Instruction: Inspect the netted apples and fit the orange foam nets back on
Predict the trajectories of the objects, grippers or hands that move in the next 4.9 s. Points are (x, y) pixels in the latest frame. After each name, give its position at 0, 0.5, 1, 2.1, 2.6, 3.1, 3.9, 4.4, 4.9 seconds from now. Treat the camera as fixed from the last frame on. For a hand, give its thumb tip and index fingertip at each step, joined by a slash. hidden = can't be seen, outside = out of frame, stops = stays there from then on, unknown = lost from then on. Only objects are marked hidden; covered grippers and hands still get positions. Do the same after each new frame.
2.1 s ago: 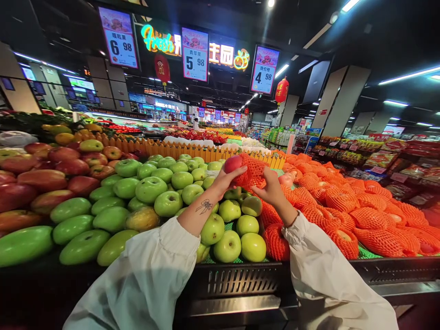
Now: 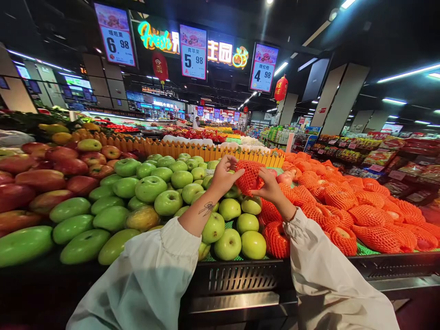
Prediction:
red apple: (249, 177) (249, 177) (248, 178) (248, 170) (267, 161) (308, 178) hidden hidden hidden
orange foam net: (250, 177) (250, 176) (250, 178) (252, 171) (269, 162) (309, 178) hidden hidden hidden
left hand: (245, 170)/(235, 163) (245, 171)/(236, 162) (257, 179)/(251, 175) (238, 175)/(242, 160) (243, 173)/(246, 171) (246, 177)/(247, 177) (249, 180)/(248, 181) (251, 185)/(250, 187) (248, 209)/(252, 197)
right hand: (245, 192)/(256, 182) (246, 191)/(257, 183) (246, 192)/(250, 173) (256, 177)/(248, 173) (277, 159)/(269, 159) (302, 173)/(322, 176) (293, 182)/(311, 182) (290, 177)/(313, 176) (267, 182)/(268, 179)

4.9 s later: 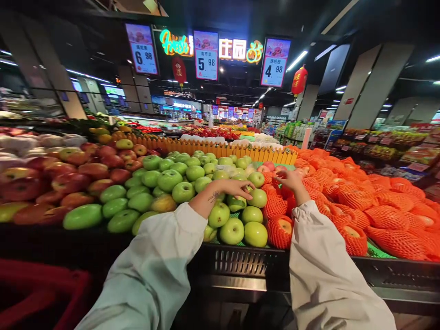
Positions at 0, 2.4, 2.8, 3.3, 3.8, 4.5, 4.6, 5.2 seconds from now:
orange foam net: hidden (245, 139) (263, 155) (256, 159) (272, 158) (276, 154) (279, 155) (274, 169)
left hand: (250, 201)/(256, 191) (236, 159)/(241, 147) (265, 169)/(267, 163) (261, 175)/(263, 166) (265, 170)/(263, 163) (269, 170)/(267, 165) (267, 169)/(266, 164) (262, 174)/(270, 171)

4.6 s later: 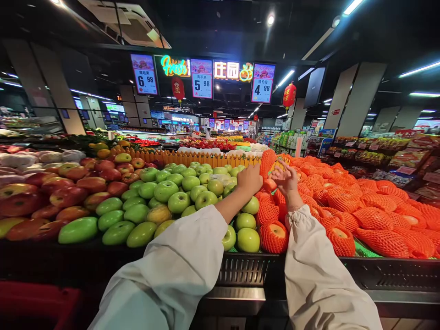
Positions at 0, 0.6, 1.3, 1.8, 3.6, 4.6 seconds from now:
orange foam net: (268, 163) (264, 176) (263, 185) (257, 186) (195, 150) (244, 180)
red apple: hidden hidden hidden hidden (275, 160) (251, 183)
left hand: (258, 176)/(257, 172) (253, 181)/(260, 178) (261, 183)/(257, 181) (249, 186)/(249, 185) (203, 162)/(202, 160) (236, 180)/(236, 166)

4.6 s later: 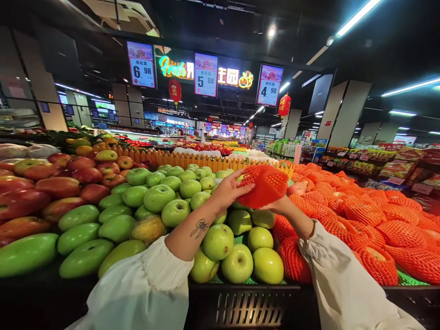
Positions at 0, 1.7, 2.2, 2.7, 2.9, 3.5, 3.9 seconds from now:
orange foam net: (263, 186) (254, 190) (250, 186) (257, 191) (258, 193) (265, 187) (263, 187)
red apple: (269, 191) (248, 192) (245, 187) (254, 191) (254, 192) (265, 188) (265, 188)
left hand: (259, 186)/(250, 169) (242, 169)/(246, 186) (242, 171)/(240, 183) (259, 188)/(251, 178) (261, 191)/(253, 179) (264, 199)/(246, 189) (259, 185)/(252, 189)
right hand: (250, 205)/(251, 193) (261, 187)/(266, 179) (269, 185)/(255, 180) (254, 196)/(253, 173) (253, 200)/(251, 171) unknown

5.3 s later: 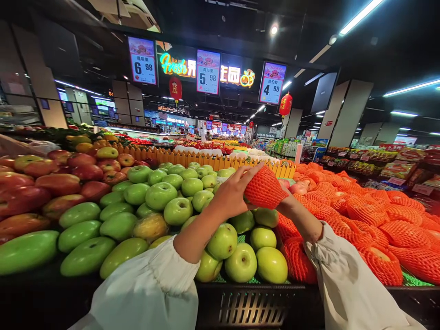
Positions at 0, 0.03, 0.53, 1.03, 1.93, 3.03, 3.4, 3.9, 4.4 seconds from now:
orange foam net: (265, 188) (264, 188) (263, 195) (266, 206) (260, 187) (265, 182) (264, 182) (262, 188) (260, 187)
red apple: (265, 189) (264, 189) (263, 195) (266, 206) (260, 187) (265, 182) (264, 183) (262, 188) (260, 188)
left hand: (262, 203)/(261, 164) (261, 203)/(261, 165) (259, 209)/(259, 176) (263, 226)/(264, 188) (257, 200)/(249, 166) (261, 197)/(251, 189) (246, 182)/(247, 184) (250, 178)/(253, 176) (241, 175)/(241, 176)
right hand: (267, 193)/(257, 175) (267, 195)/(258, 176) (276, 178)/(265, 176) unknown

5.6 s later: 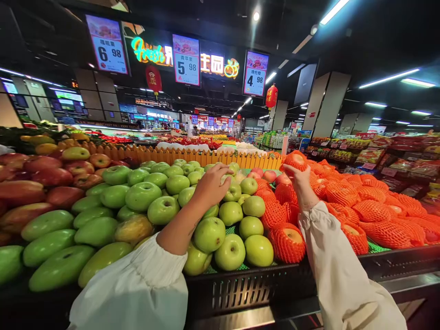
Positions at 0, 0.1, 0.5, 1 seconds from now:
orange foam net: (295, 163) (287, 165) (274, 177) (274, 177)
red apple: (296, 162) (286, 164) (274, 177) (274, 177)
right hand: (283, 164)/(301, 159) (274, 171)/(291, 162) (266, 182)/(278, 175) (268, 184)/(282, 177)

